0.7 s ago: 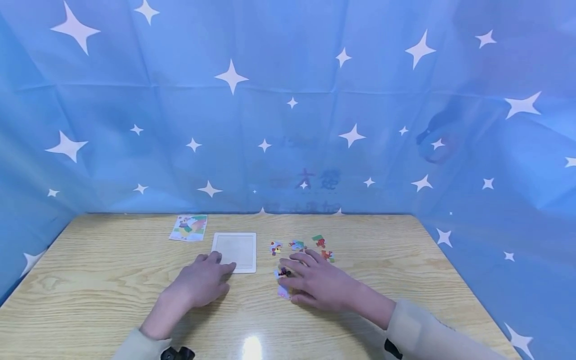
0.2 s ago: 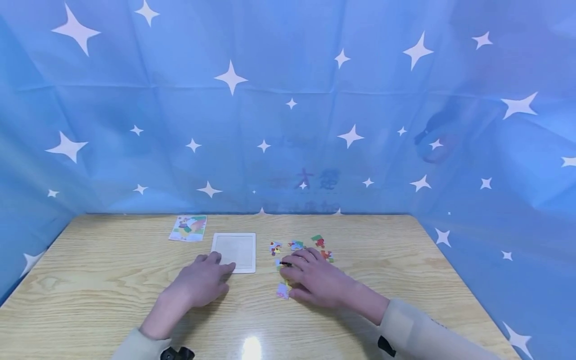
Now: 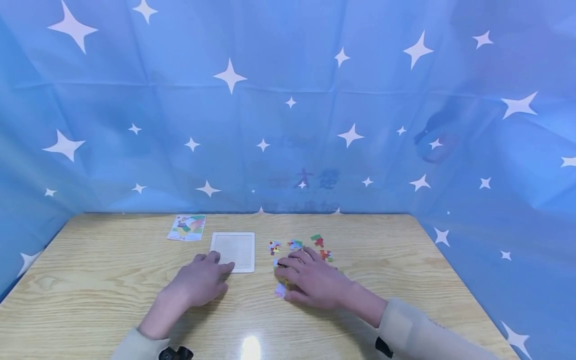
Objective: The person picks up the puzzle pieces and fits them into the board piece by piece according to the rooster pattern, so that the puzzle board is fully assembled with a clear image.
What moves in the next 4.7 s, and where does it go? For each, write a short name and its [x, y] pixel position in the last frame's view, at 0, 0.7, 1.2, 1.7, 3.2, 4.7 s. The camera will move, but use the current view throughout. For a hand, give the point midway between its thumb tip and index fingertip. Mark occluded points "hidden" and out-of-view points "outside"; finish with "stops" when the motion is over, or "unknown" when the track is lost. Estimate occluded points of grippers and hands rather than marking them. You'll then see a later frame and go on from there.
right hand: [286, 288] [316, 247] [325, 242] [333, 264] [300, 248] [293, 290]

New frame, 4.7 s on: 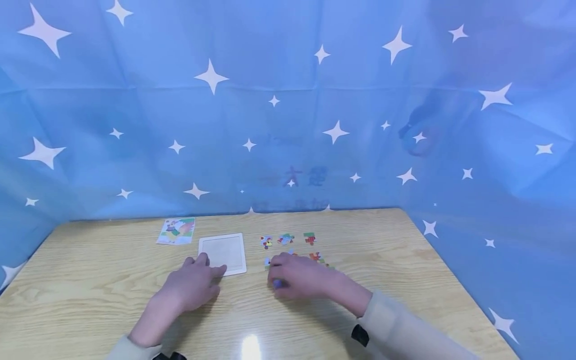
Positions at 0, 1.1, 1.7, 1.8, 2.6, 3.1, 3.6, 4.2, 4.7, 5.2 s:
left hand: [229, 278] [219, 270] [219, 269] [220, 269] [225, 271] [225, 269] [222, 261] [230, 266] [241, 267] unknown
right hand: [284, 288] [337, 274] [335, 276] [334, 276] [292, 287] [281, 289] [292, 273] [280, 290] [303, 286] unknown

